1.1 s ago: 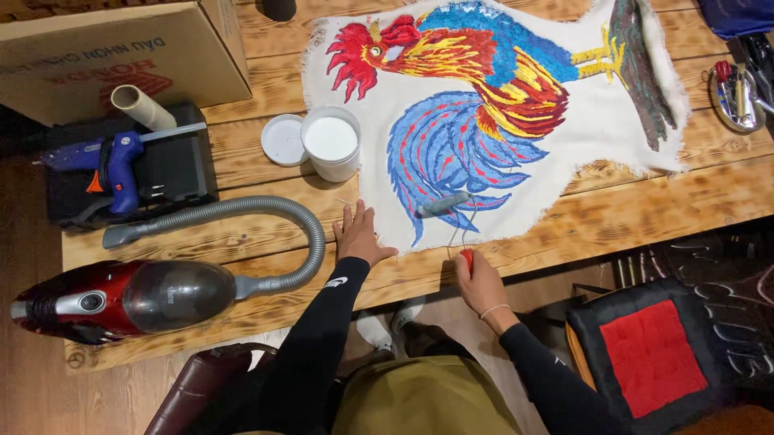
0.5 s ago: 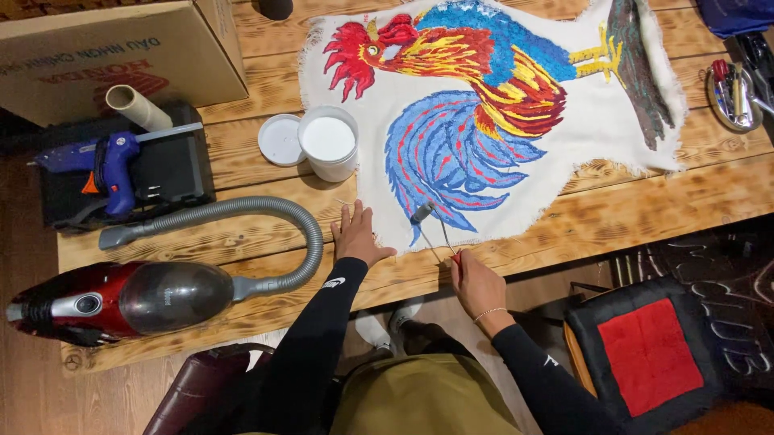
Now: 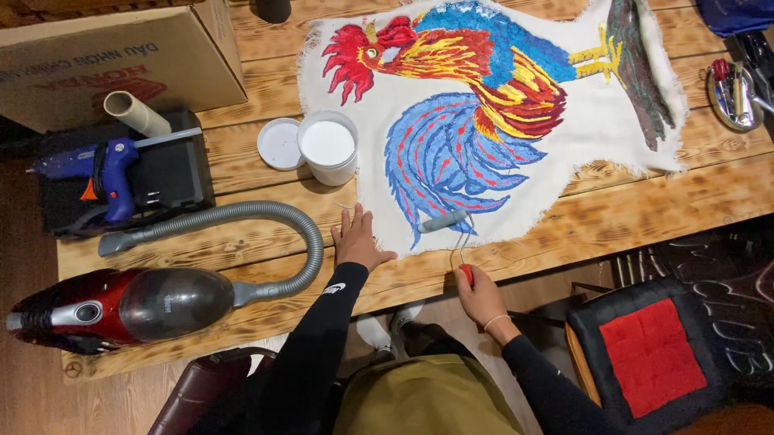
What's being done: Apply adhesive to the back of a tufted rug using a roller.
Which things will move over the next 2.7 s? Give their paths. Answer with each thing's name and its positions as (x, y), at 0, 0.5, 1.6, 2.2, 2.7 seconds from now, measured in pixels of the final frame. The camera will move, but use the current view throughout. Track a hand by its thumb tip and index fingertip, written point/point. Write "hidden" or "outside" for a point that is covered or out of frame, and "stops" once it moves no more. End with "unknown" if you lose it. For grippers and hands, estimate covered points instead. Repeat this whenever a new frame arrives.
small paint roller with red handle: (449, 220) (443, 203) (440, 228) (331, 135) (368, 116)
right hand: (457, 271)/(463, 277) (452, 251)/(456, 257) (456, 274)/(461, 277) (380, 177)/(391, 175) (397, 166)/(396, 185)

